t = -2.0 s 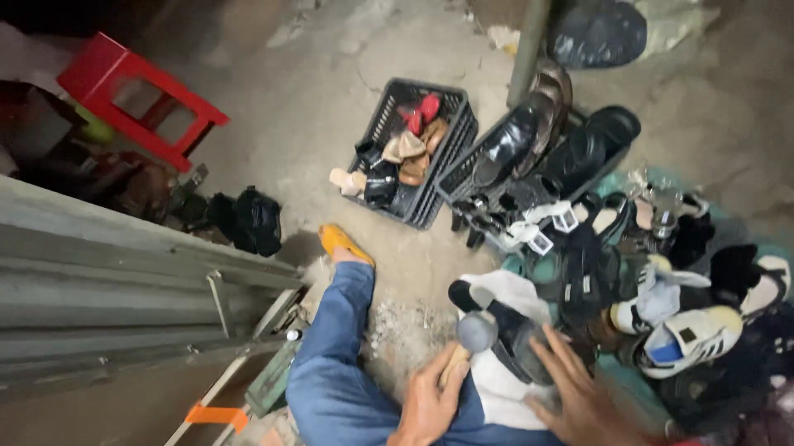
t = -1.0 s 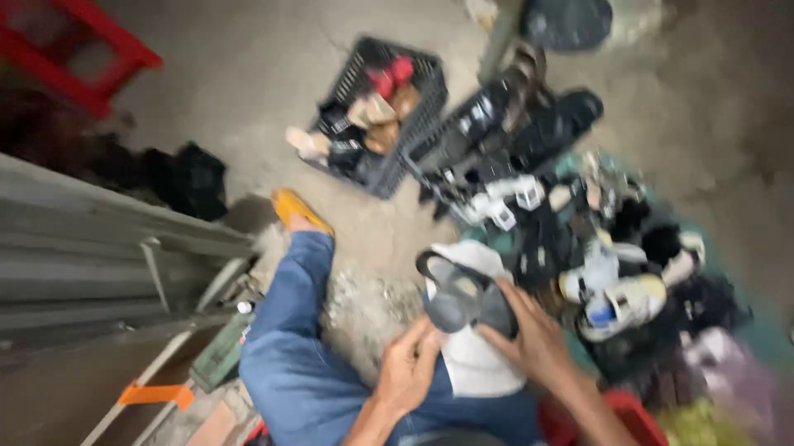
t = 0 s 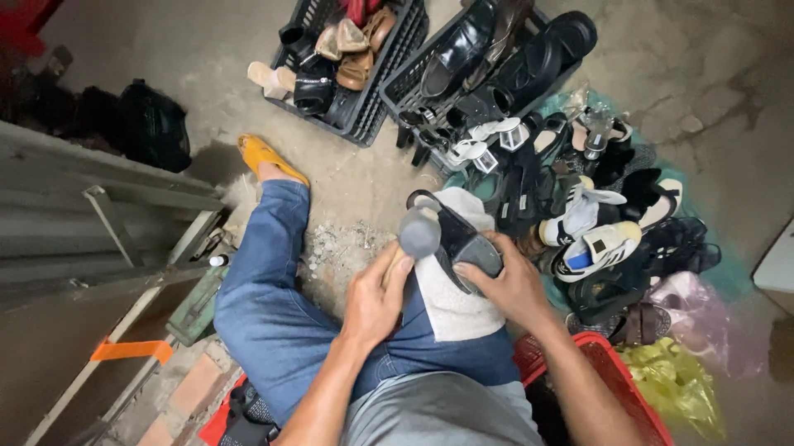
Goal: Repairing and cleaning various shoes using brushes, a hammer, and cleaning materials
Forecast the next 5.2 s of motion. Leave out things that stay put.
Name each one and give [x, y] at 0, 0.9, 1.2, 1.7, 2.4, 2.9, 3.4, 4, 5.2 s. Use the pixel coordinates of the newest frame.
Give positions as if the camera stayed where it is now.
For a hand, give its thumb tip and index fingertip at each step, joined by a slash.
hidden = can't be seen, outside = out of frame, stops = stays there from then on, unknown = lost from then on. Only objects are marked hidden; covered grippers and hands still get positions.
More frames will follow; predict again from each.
rubber mallet with wooden handle: [413, 243] [442, 285] [418, 252] [411, 266] [399, 227] [409, 234] [432, 256] [431, 266] [421, 251]
black studded heeled sandal: [459, 242] [460, 246] [456, 228] [488, 240] [479, 242] [461, 223] [463, 221] [464, 224] [477, 248]
left hand: [406, 261]/[410, 241] [430, 305]/[425, 280] [414, 277]/[412, 257] [407, 285]/[413, 290] [394, 245]/[397, 237] [412, 257]/[407, 244] [420, 279]/[415, 257] [421, 287]/[419, 267] [415, 275]/[418, 258]
right hand: [460, 265]/[483, 235] [434, 221]/[421, 194] [463, 189]/[481, 174] [518, 223]/[544, 207] [492, 270]/[507, 245] [461, 274]/[486, 245] [457, 285]/[486, 251] [457, 281]/[489, 254] [484, 299]/[498, 255]

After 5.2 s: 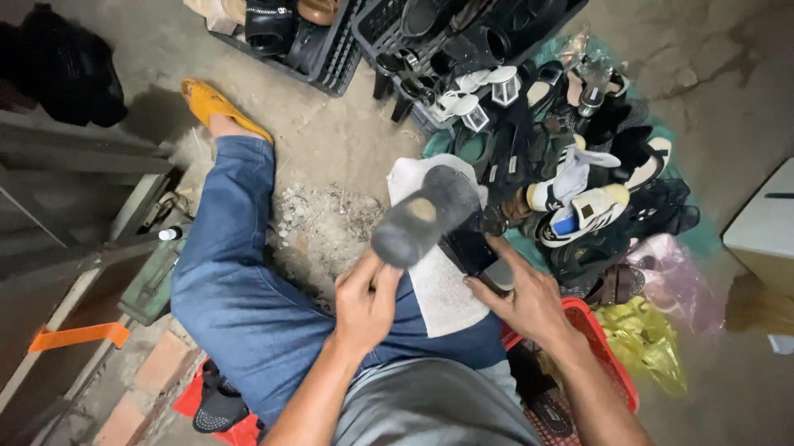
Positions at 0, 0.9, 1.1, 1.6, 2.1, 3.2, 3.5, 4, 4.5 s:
rubber mallet with wooden handle: [404, 238] [408, 195] [402, 205] [402, 220] [312, 198] [307, 207] stops
black studded heeled sandal: [465, 229] [456, 232] [457, 226] [460, 220] [471, 222] [483, 199] [467, 222] [446, 234] [436, 225]
yellow shoe brush: hidden hidden hidden hidden hidden [239, 325] [240, 326] [182, 282] [456, 264]
left hand: [397, 264]/[401, 245] [401, 218]/[400, 198] [397, 233]/[398, 211] [390, 246]/[388, 227] [322, 232]/[316, 222] [257, 325]/[239, 338] [262, 336]/[227, 343] [214, 308]/[158, 284] [443, 287]/[429, 241]
right hand: [472, 285]/[488, 237] [475, 279]/[481, 229] [472, 277]/[481, 225] [469, 270]/[484, 222] [515, 235]/[497, 277] [524, 209]/[495, 232] [506, 227]/[494, 233] [476, 240]/[466, 229] [490, 255]/[489, 233]

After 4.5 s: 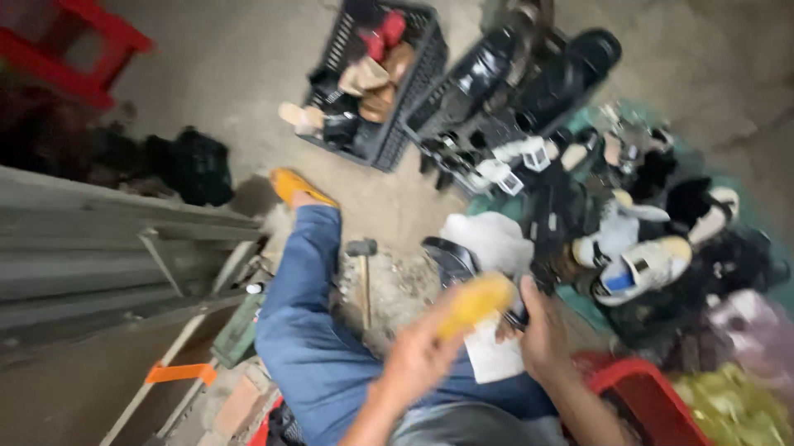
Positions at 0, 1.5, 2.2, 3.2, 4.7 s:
black studded heeled sandal: [469, 275] [489, 268] [492, 273] [479, 256] [486, 283]
yellow shoe brush: [474, 306] [445, 258] [474, 279] [469, 322] [462, 313]
left hand: [463, 327]/[450, 285] [454, 282]/[435, 245] [461, 287]/[447, 252] [464, 343]/[461, 304] [462, 329]/[451, 297]
right hand: [522, 303]/[519, 282] [504, 307]/[515, 271] [548, 289]/[517, 260] [522, 294]/[514, 256] [492, 241]/[485, 228]

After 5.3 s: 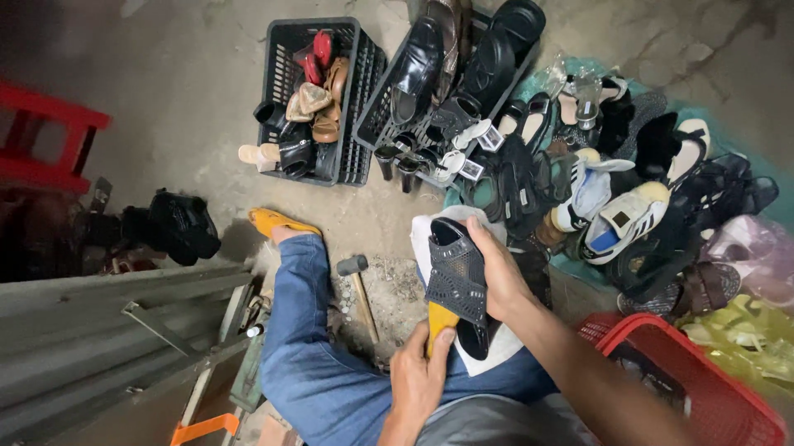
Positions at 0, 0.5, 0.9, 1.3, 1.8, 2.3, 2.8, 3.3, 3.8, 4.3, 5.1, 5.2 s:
black studded heeled sandal: [457, 282] [447, 276] [469, 245] [464, 250] [450, 250] [462, 254] [486, 261] [485, 288] [482, 283] [478, 282] [487, 275] [487, 277]
yellow shoe brush: [442, 320] [444, 258] [454, 303] [452, 303] [441, 298] [440, 302] [399, 319] [418, 280] [412, 274] [461, 294] [401, 260] [429, 274]
left hand: [448, 332]/[434, 352] [435, 322]/[434, 298] [440, 340]/[438, 308] [440, 336]/[438, 306] [433, 326]/[429, 298] [435, 332]/[429, 301] [393, 349]/[385, 321] [419, 331]/[431, 326] [409, 319]/[410, 305] [434, 327]/[433, 304] [402, 304]/[387, 278] [423, 315]/[410, 287]
right hand: [470, 220]/[447, 227] [489, 223]/[471, 219] [505, 196]/[472, 203] [505, 201]/[473, 197] [496, 202]/[475, 203] [483, 229]/[473, 209] [519, 267]/[510, 236] [525, 309]/[511, 271] [528, 306]/[514, 268] [528, 307]/[517, 268] [534, 293]/[529, 255] [533, 292]/[524, 260]

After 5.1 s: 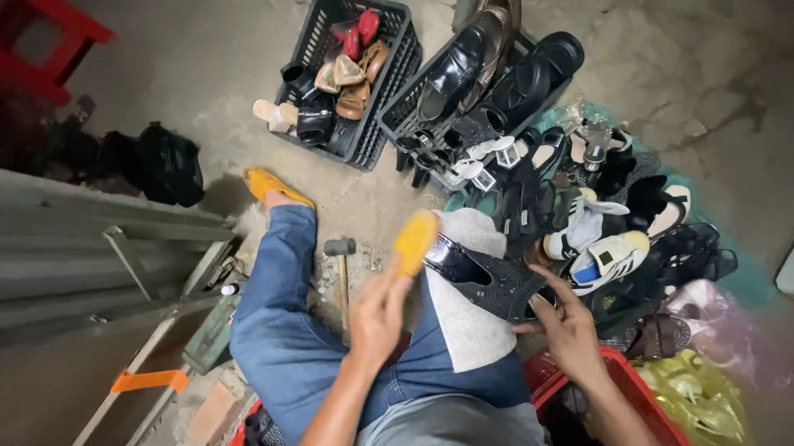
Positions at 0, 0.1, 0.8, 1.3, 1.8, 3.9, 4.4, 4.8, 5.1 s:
black studded heeled sandal: [486, 278] [485, 279] [483, 258] [484, 250] [501, 203] [464, 134] stops
yellow shoe brush: [414, 243] [439, 261] [446, 259] [478, 292] [340, 268] hidden [220, 371] [288, 367] [277, 371]
red flat shoe with gray sole: [368, 25] [368, 25] [368, 25] [368, 25] [368, 25] hidden hidden hidden [450, 268]
left hand: [406, 284]/[396, 256] [423, 299]/[418, 270] [437, 306]/[436, 286] [442, 318]/[447, 295] [338, 305]/[327, 283] unknown
right hand: [533, 300]/[534, 265] [532, 299]/[529, 269] [510, 302]/[506, 308] [515, 307]/[505, 312] [537, 232]/[544, 219] unknown

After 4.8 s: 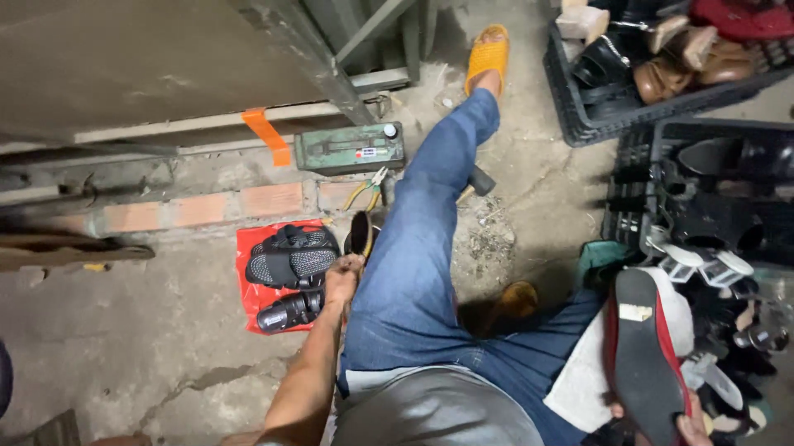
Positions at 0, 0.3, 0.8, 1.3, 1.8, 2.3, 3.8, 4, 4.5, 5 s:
rubber mallet with wooden handle: [475, 186] [475, 186] [475, 186] [452, 198] [480, 186] [591, 265] [628, 302] [616, 303] [588, 313] [613, 333]
red flat shoe with gray sole: hidden [648, 356] [647, 327] [616, 342] [647, 325] [694, 396] [687, 392] [711, 386] [731, 361] [745, 382]
left hand: [362, 258]/[360, 265] [345, 251]/[346, 259] [493, 194]/[490, 188] [453, 213]/[438, 202] [473, 206]/[468, 204] [584, 295]/[580, 284] [621, 325]/[624, 311] [605, 322]/[599, 309] [573, 334]/[583, 323] [604, 354]/[617, 332]

